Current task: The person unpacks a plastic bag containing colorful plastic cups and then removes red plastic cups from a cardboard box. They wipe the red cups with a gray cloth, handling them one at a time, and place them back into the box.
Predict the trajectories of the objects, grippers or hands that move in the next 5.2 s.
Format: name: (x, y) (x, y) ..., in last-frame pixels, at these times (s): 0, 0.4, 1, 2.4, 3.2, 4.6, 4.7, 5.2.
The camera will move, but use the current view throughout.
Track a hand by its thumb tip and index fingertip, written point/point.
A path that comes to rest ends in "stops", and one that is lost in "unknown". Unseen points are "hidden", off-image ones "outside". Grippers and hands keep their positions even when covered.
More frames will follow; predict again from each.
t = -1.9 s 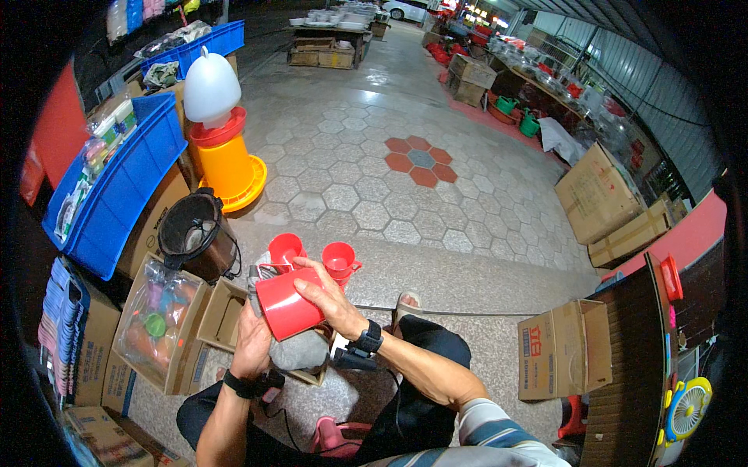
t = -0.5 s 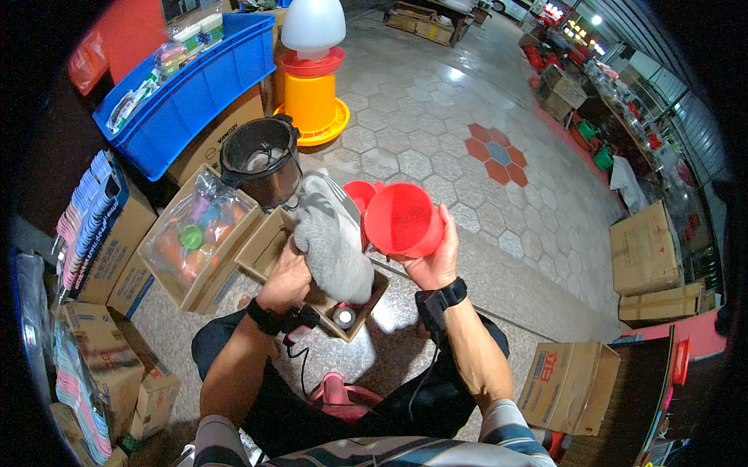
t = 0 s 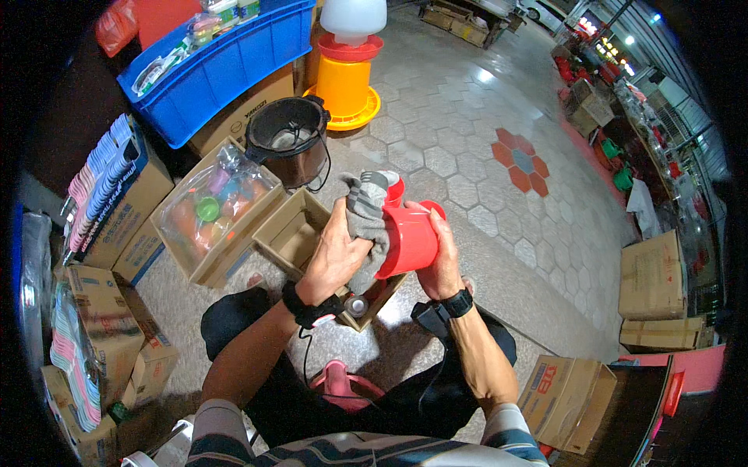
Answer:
red plastic cup: (408, 241) (410, 234) (401, 267) (412, 220) (396, 233) (402, 229) stops
gray striped cloth: (367, 222) (362, 226) (381, 242) (350, 218) (363, 228) (378, 248) stops
left hand: (361, 235)/(363, 202) (357, 214)/(367, 204) (360, 245)/(378, 218) (352, 244)/(352, 205) (367, 219)/(372, 207) (384, 252)/(389, 252) (383, 252)/(389, 252) (384, 267)/(392, 247)
right hand: (440, 211)/(409, 204) (445, 208)/(411, 207) (418, 223)/(395, 223) (431, 212)/(436, 192) (389, 236)/(412, 208) (430, 220)/(423, 204) (428, 220)/(419, 206) (428, 215)/(415, 206)

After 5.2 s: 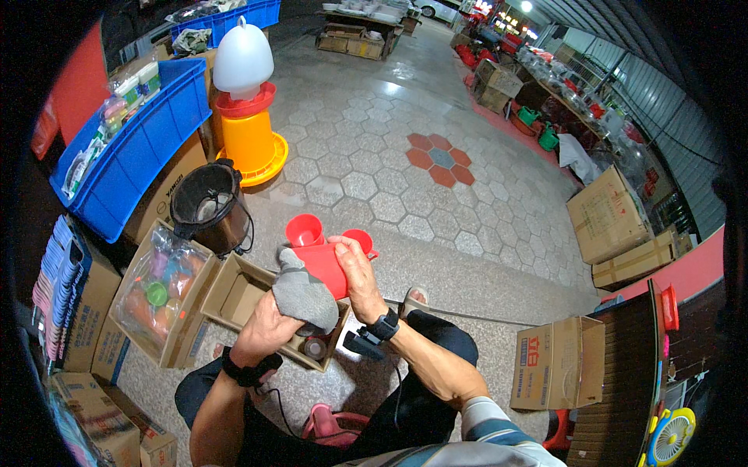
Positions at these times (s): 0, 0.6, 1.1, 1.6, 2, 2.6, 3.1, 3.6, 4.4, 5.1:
red plastic cup: (323, 269) (325, 268) (323, 263) (320, 266) (319, 262) (316, 270) (318, 273) (320, 259) (313, 265) (302, 268)
gray striped cloth: (303, 293) (305, 296) (287, 285) (296, 296) (283, 282) (287, 298) (292, 289) (293, 279) (285, 277) (255, 278)
left hand: (311, 310)/(314, 290) (314, 313)/(316, 292) (294, 298)/(299, 280) (289, 293)/(294, 270) (294, 294)/(298, 277) (295, 306)/(300, 293) (300, 298)/(301, 284) (306, 297)/(293, 262) (287, 284)/(285, 264) (259, 287)/(266, 277)
right hand: (341, 248)/(329, 243) (349, 250)/(338, 236) (339, 261)/(343, 224) (316, 280)/(332, 236) (347, 247)/(324, 233) (320, 280)/(326, 239) (336, 249)/(324, 245) (333, 253)/(340, 235) (309, 280)/(327, 245) (306, 294)/(324, 244)

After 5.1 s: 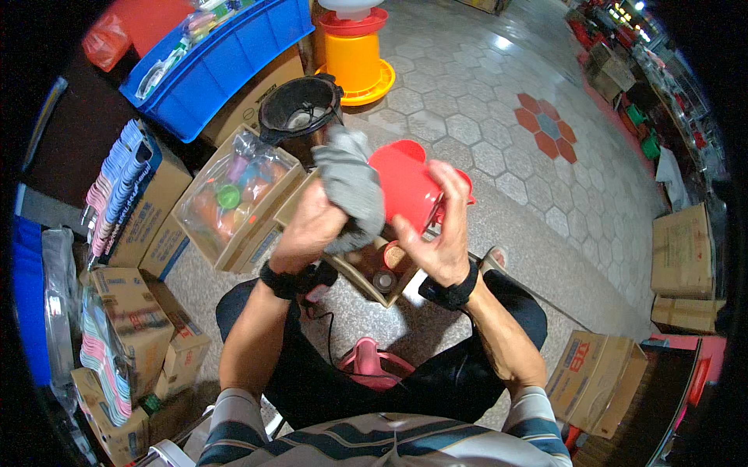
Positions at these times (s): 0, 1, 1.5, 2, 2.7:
gray striped cloth: (349, 189) (371, 215) (364, 197) (365, 202) (342, 194)
left hand: (352, 199)/(361, 191) (374, 207)/(376, 187) (370, 203)/(366, 180) (370, 212)/(374, 203) (342, 198)/(352, 186)
right hand: (402, 219)/(436, 170) (381, 237)/(414, 180) (393, 232)/(424, 169) (404, 216)/(423, 169) (400, 230)/(431, 171)

